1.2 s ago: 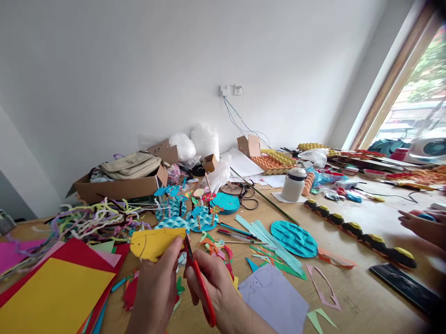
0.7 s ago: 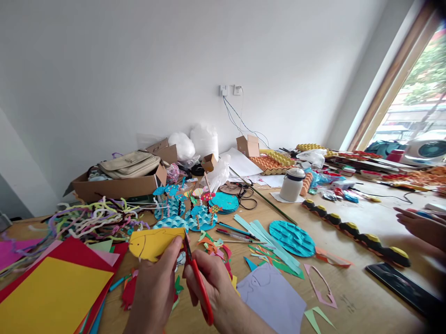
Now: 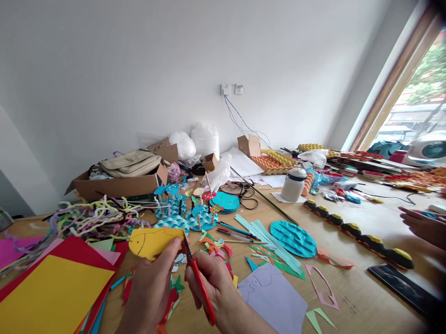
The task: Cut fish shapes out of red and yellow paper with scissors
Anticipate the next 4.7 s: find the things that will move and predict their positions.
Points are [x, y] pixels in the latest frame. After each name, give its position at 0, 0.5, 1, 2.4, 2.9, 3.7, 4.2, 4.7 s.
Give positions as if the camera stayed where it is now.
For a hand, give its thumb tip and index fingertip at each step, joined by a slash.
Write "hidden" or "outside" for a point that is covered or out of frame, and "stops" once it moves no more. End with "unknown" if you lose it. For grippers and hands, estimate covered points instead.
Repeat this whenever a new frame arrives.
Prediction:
yellow paper fish: [155, 242] [155, 233] [156, 234] [163, 222] [165, 222] [167, 222] [167, 223] [166, 225]
left hand: [176, 236]/[176, 232] [179, 233]/[176, 232] [181, 236]/[176, 233] [178, 236]/[179, 239] [176, 238]/[175, 249] [176, 237]/[176, 247] [174, 237]/[176, 241] [173, 239]/[177, 246]
right hand: [184, 264]/[194, 285] [181, 266]/[192, 289] [180, 266]/[194, 290] [183, 271]/[195, 292] [184, 274]/[193, 291] [184, 275]/[195, 291] [184, 275]/[195, 292] [183, 278]/[193, 293]

